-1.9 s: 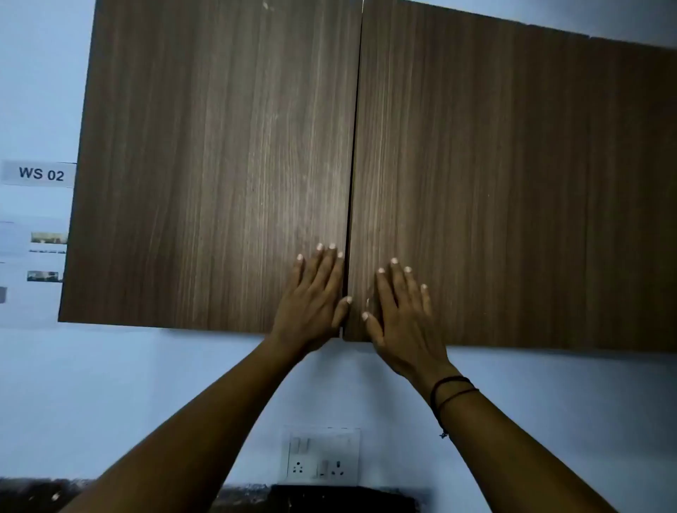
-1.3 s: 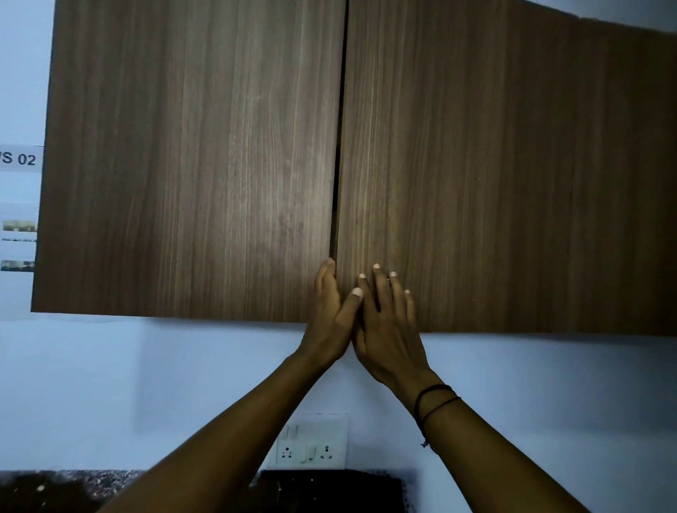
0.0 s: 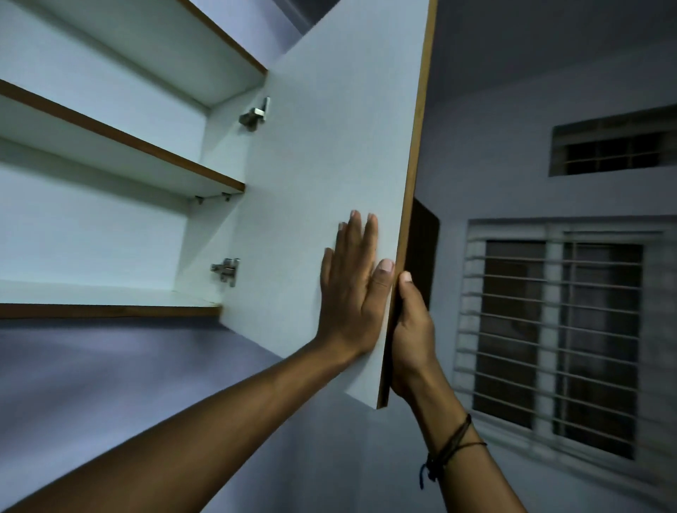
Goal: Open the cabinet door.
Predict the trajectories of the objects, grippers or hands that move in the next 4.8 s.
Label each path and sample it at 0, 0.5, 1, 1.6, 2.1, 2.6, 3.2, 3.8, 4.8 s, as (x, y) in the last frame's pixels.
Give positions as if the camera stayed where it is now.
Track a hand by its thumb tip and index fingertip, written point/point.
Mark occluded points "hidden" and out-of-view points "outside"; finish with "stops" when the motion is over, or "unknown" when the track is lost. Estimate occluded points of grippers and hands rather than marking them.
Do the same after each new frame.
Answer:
wooden cabinet door with white inner face: (326, 180) (350, 199) (360, 203) (360, 203) (360, 203) hidden hidden hidden hidden
left hand: (385, 259)/(369, 215) (434, 285)/(415, 247) (366, 268)/(356, 227) outside outside outside unknown
right hand: (400, 273)/(361, 271) (445, 289)/(420, 290) (386, 283)/(397, 252) (16, 226)/(39, 194) outside outside unknown

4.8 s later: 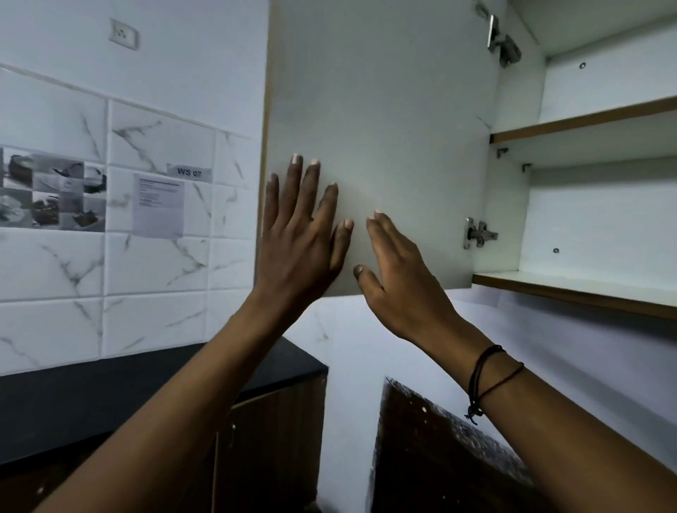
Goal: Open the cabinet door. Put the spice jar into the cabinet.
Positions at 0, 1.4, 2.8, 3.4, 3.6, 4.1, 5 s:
grey-lidded jar of yellow-brown masala: hidden outside outside (529, 355) (534, 321) (544, 256) (530, 256)
left hand: (343, 218)/(328, 188) outside outside (499, 314)/(510, 321) (505, 280)/(512, 290) (515, 222)/(526, 232) (516, 255)/(524, 248)
right hand: (359, 264)/(368, 216) outside outside (554, 338)/(555, 338) (564, 304)/(553, 301) (558, 253)/(577, 243) (529, 267)/(534, 256)

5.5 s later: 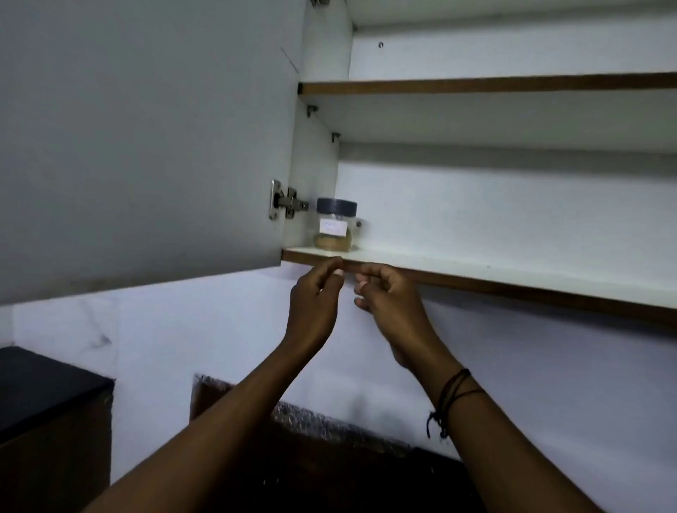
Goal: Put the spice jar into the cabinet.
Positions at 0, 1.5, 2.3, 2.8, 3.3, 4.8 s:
grey-lidded black pepper jar: hidden outside outside outside (463, 276) (377, 231)
left hand: (336, 273)/(345, 260) outside outside (403, 476)/(399, 479) (452, 230)/(435, 254) (381, 245)/(388, 237)
right hand: (363, 280)/(357, 269) outside outside outside/(434, 477) (493, 271)/(496, 269) (412, 253)/(405, 242)

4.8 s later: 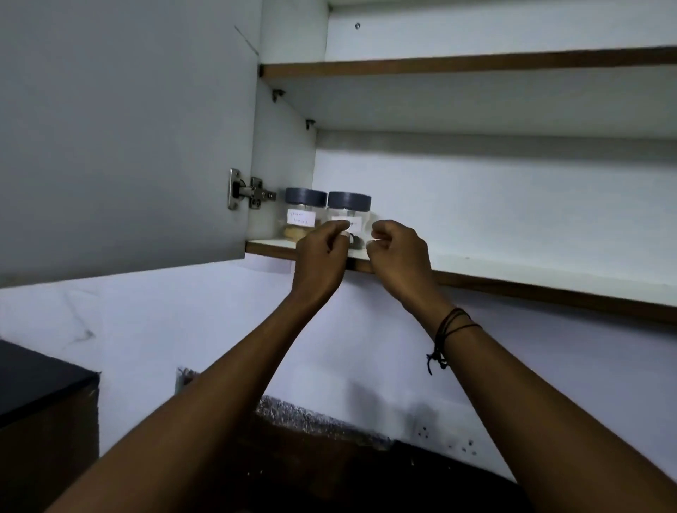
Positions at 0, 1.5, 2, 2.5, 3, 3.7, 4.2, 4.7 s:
steel-lidded jar of red chilli powder: hidden outside outside outside outside (429, 238) (404, 219) (400, 223)
left hand: (342, 233)/(351, 225) outside outside outside (372, 443)/(370, 443) (394, 228)/(385, 213) (387, 213)/(375, 205) (379, 230)/(384, 231)
right hand: (374, 242)/(369, 230) outside outside outside (404, 481)/(398, 440) (448, 231)/(449, 224) (404, 236)/(404, 229) (389, 244)/(394, 241)

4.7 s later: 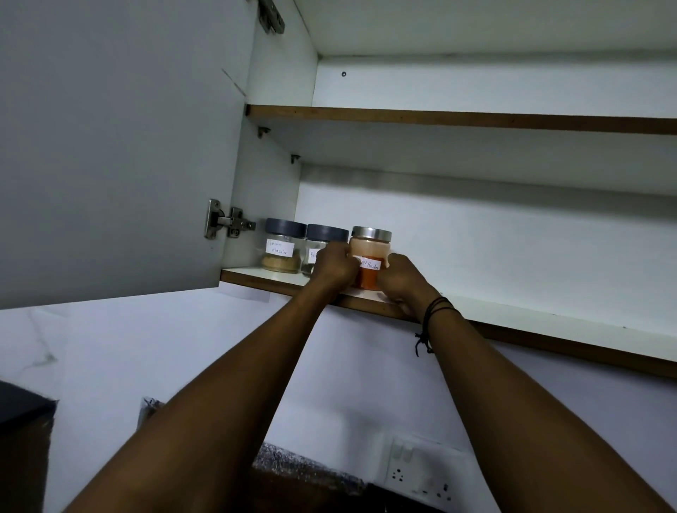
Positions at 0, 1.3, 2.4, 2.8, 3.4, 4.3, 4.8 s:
steel-lidded jar of cloves: hidden outside outside outside (419, 492) (452, 260) (420, 266)
left hand: (353, 262)/(359, 262) outside outside outside (393, 437)/(402, 452) (430, 240)/(427, 245) (399, 267)/(402, 261)
right hand: (362, 276)/(366, 274) outside outside outside (440, 497)/(430, 447) (468, 270)/(471, 252) (432, 286)/(443, 271)

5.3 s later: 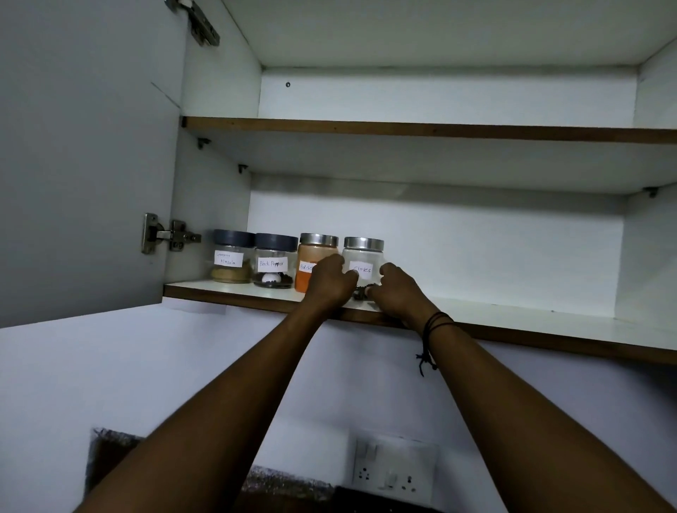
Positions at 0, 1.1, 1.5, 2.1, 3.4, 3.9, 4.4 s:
steel-lidded jar of cinnamon: outside outside outside outside outside outside (444, 320)
left hand: (351, 271)/(346, 276) outside outside outside outside (391, 451)/(408, 456) (412, 272)/(407, 296)
right hand: (369, 289)/(375, 283) outside outside outside outside (456, 510)/(449, 470) (473, 308)/(472, 302)

